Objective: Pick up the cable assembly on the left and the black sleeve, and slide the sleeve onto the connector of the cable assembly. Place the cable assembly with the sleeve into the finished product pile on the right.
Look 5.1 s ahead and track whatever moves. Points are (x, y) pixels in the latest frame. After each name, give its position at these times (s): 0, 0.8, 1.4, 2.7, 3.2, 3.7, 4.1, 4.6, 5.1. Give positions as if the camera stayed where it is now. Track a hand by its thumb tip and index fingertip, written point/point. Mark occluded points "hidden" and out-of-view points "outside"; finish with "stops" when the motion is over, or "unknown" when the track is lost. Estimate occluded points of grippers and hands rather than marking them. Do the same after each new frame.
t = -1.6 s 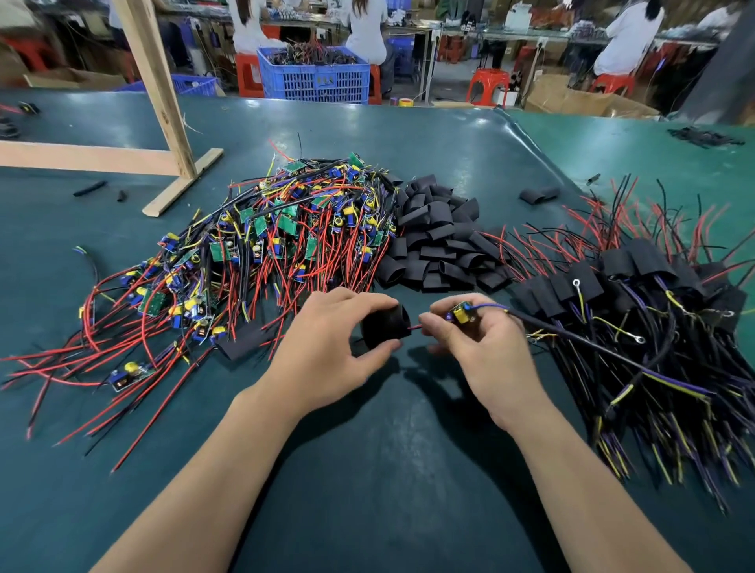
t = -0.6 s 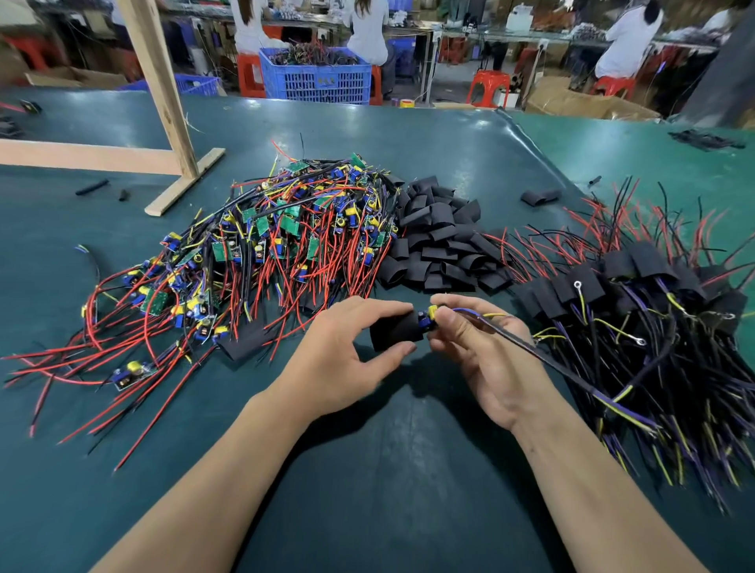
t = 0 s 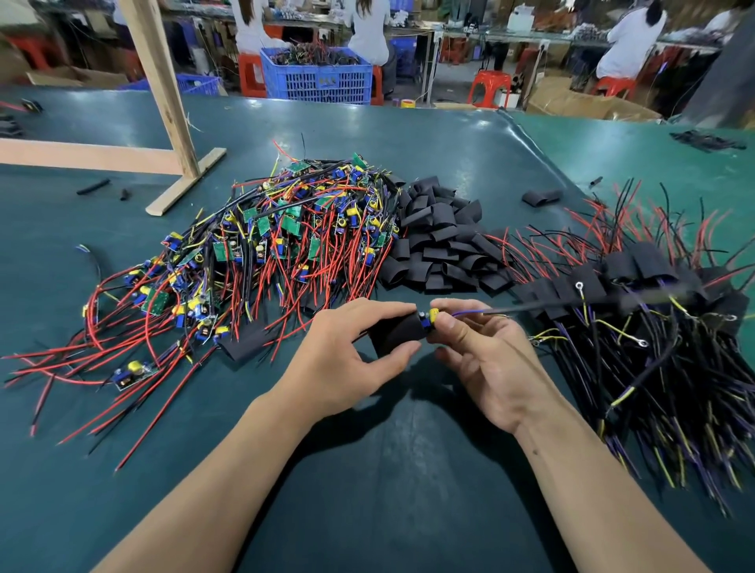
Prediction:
cable assembly with circuit board: (431, 318) (429, 317) (428, 318) (456, 309) hidden hidden hidden hidden hidden
black sleeve: (398, 332) (401, 321) (397, 331) (418, 316) hidden hidden hidden hidden hidden
left hand: (412, 344)/(412, 304) (414, 340)/(398, 303) (412, 340)/(404, 309) (408, 322)/(396, 288) (370, 299)/(376, 279) (353, 295)/(351, 277) (306, 299)/(312, 287) (220, 296)/(213, 276) (259, 271)/(250, 249)
right hand: (436, 321)/(432, 307) (432, 310)/(429, 305) (426, 321)/(413, 321) (439, 298)/(441, 335) (644, 230)/(625, 239) (493, 275)/(478, 288) (454, 294)/(442, 310) stops

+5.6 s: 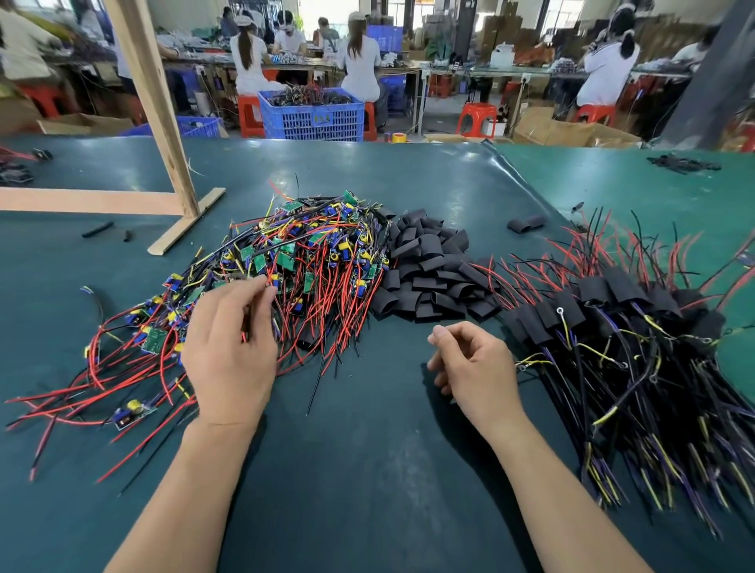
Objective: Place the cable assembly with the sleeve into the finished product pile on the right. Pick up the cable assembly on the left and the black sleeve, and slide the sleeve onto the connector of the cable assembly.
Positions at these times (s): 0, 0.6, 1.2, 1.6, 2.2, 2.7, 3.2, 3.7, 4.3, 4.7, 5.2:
cable assembly with circuit board: (262, 302) (405, 348) (428, 347) (407, 340) (471, 317) (501, 316) (508, 318) (502, 325) (486, 331) (486, 331) (463, 330)
black sleeve: hidden hidden hidden hidden hidden hidden (358, 341) (338, 331) (324, 341) (332, 350) (366, 357)
left hand: (263, 287)/(254, 280) (405, 352)/(398, 327) (408, 358)/(404, 323) (396, 345)/(402, 342) (376, 344)/(390, 318) (373, 305)/(395, 290) (356, 356)/(361, 309) (354, 328)/(348, 333) (345, 323)/(315, 351) (358, 334)/(327, 358) (361, 358)/(350, 362)
right hand: (435, 329)/(430, 349) (424, 324)/(416, 333) (442, 317)/(442, 317) (436, 318)/(442, 324) (468, 315)/(474, 309) (483, 310)/(485, 310) (476, 303)/(476, 301) (471, 313)/(468, 324) (453, 326)/(452, 335) (455, 324)/(452, 334) (433, 322)/(434, 333)

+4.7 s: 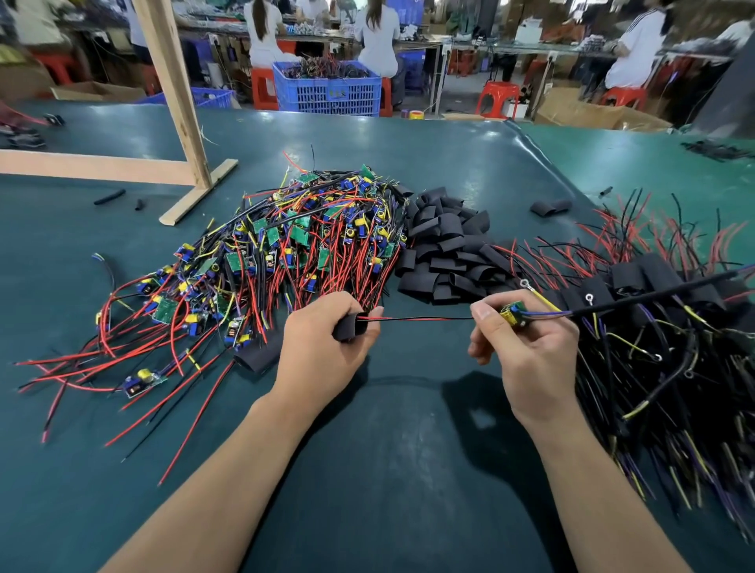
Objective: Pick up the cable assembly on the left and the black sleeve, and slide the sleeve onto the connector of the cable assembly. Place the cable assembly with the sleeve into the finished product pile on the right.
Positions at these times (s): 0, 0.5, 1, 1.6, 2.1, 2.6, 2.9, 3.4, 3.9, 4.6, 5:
cable assembly with circuit board: (513, 314) (490, 311) (439, 319) (404, 331) (403, 336) (400, 337) (398, 333) (407, 335) (417, 337) (608, 299) (582, 312)
black sleeve: (348, 327) (382, 337) (399, 338) (395, 338) (394, 343) (389, 338) (386, 335) (394, 339) (403, 338) (600, 275) (560, 290)
left hand: (375, 312)/(343, 335) (377, 337)/(365, 341) (381, 356)/(376, 345) (396, 355)/(380, 342) (401, 339)/(383, 347) (390, 347)/(375, 340) (385, 339)/(372, 339) (395, 331)/(379, 337) (387, 345)/(398, 311) (391, 305)/(377, 278) (388, 308)/(379, 284)
right hand: (479, 306)/(477, 316) (458, 302)/(457, 313) (443, 308)/(426, 297) (411, 332)/(413, 326) (396, 351)/(417, 335) (400, 348)/(400, 330) (409, 333)/(414, 334) (402, 341)/(411, 342) (405, 332)/(415, 353) (626, 287)/(600, 294) (574, 289)/(525, 293)

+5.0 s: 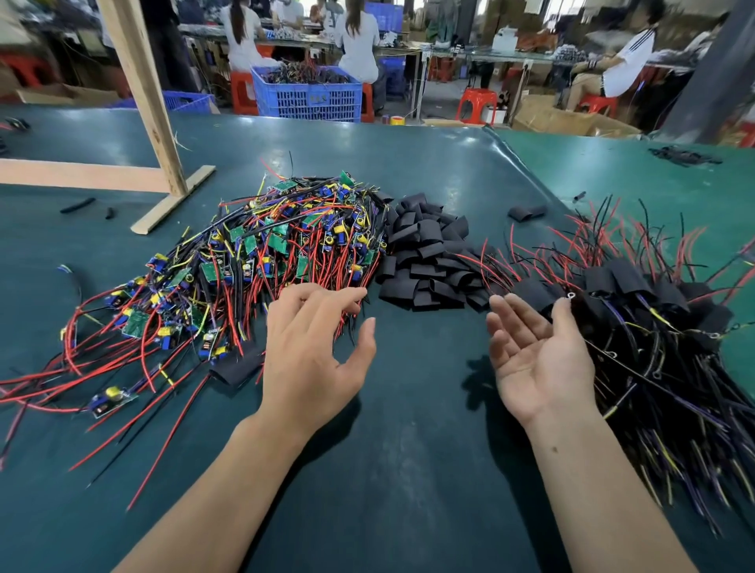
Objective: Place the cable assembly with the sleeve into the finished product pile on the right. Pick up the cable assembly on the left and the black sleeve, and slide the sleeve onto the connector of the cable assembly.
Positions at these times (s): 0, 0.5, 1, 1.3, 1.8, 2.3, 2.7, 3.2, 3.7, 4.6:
cable assembly with circuit board: hidden hidden hidden hidden (257, 236) (227, 230) (206, 211) (201, 169) (456, 315) (532, 301)
left hand: (366, 317)/(358, 293) (316, 324)/(295, 320) (281, 290)/(276, 308) (276, 279)/(274, 306) (288, 230)/(263, 244) (234, 224)/(240, 235) (196, 215)/(227, 208) (199, 123)/(239, 142) (448, 322)/(460, 317) (352, 312)/(360, 297)
right hand: (549, 294)/(502, 299) (412, 330)/(413, 356) (419, 327)/(417, 353) (421, 326)/(420, 353) (420, 327)/(419, 352) (420, 328)/(419, 354) (420, 329)/(419, 355) (418, 327)/(415, 346) (472, 290)/(421, 305) (580, 284)/(538, 286)

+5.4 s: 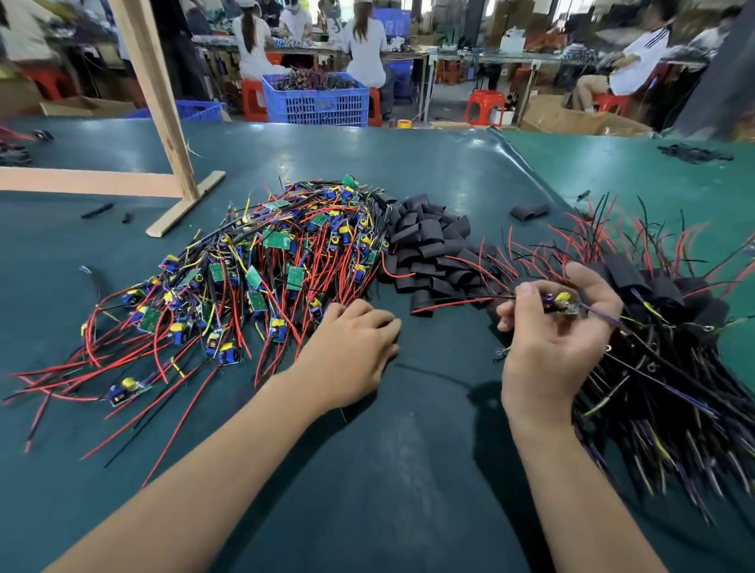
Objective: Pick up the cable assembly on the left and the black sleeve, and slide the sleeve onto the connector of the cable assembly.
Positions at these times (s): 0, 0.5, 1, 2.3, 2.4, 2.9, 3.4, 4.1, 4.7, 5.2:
cable assembly with circuit board: (559, 302) (520, 299) (513, 303) (404, 321) (401, 324) (396, 335) (415, 326) (426, 319) stops
black sleeve: (387, 331) (357, 335) (363, 324) (377, 345) (373, 342) (370, 344) (393, 336) (397, 325) (401, 318) (403, 318)
left hand: (401, 345)/(402, 325) (372, 343)/(371, 304) (377, 337)/(367, 291) (399, 347)/(386, 312) (398, 344)/(384, 310) (407, 356)/(382, 317) (401, 352)/(384, 315) (393, 347)/(371, 299) (387, 340)/(372, 312) (386, 339)/(373, 306)
right hand: (528, 290)/(566, 272) (487, 294)/(498, 283) (480, 301)/(490, 292) (404, 334)/(407, 309) (404, 337)/(403, 312) (411, 330)/(392, 314) (420, 320)/(425, 325) (429, 313)/(416, 318) (449, 293)/(404, 318) (439, 297)/(395, 322)

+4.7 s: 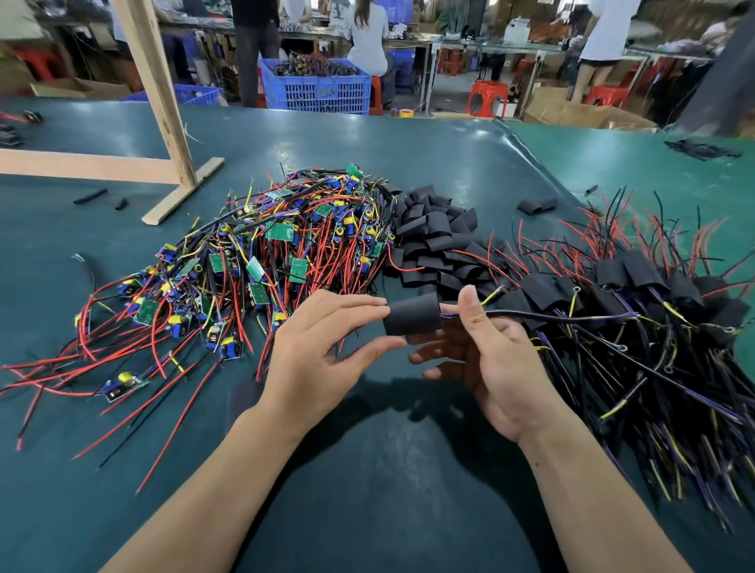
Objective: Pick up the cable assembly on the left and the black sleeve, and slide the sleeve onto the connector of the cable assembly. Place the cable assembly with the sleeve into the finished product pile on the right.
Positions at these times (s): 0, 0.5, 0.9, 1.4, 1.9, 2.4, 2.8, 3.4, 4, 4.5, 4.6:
cable assembly with circuit board: (442, 313) (444, 312) (473, 306) (584, 324) (584, 324) (584, 324) (584, 324) (584, 324) hidden hidden hidden
black sleeve: (412, 314) (414, 314) (442, 295) (572, 294) (572, 294) (572, 294) (572, 294) (572, 294) hidden hidden hidden
cable assembly with circuit board: (257, 293) (257, 293) (257, 293) (257, 293) (256, 295) (254, 296) (253, 270) (418, 326) (524, 278) (537, 283) (535, 280)
left hand: (396, 337)/(381, 307) (395, 336)/(382, 301) (389, 317)/(378, 294) (362, 309)/(361, 289) (304, 305)/(304, 294) (252, 320)/(241, 292) (247, 300)/(247, 273) (397, 337)/(413, 325) (415, 359)/(413, 345) (407, 304)/(413, 282) (416, 282)/(426, 248)
right hand: (463, 289)/(414, 314) (453, 293)/(405, 318) (438, 306)/(429, 329) (549, 291)/(517, 294) (487, 297)/(467, 312) (475, 302)/(458, 321) (468, 305)/(452, 323) (429, 320)/(390, 328) (531, 279)/(532, 264) (527, 286)/(532, 268) (532, 285)/(535, 266)

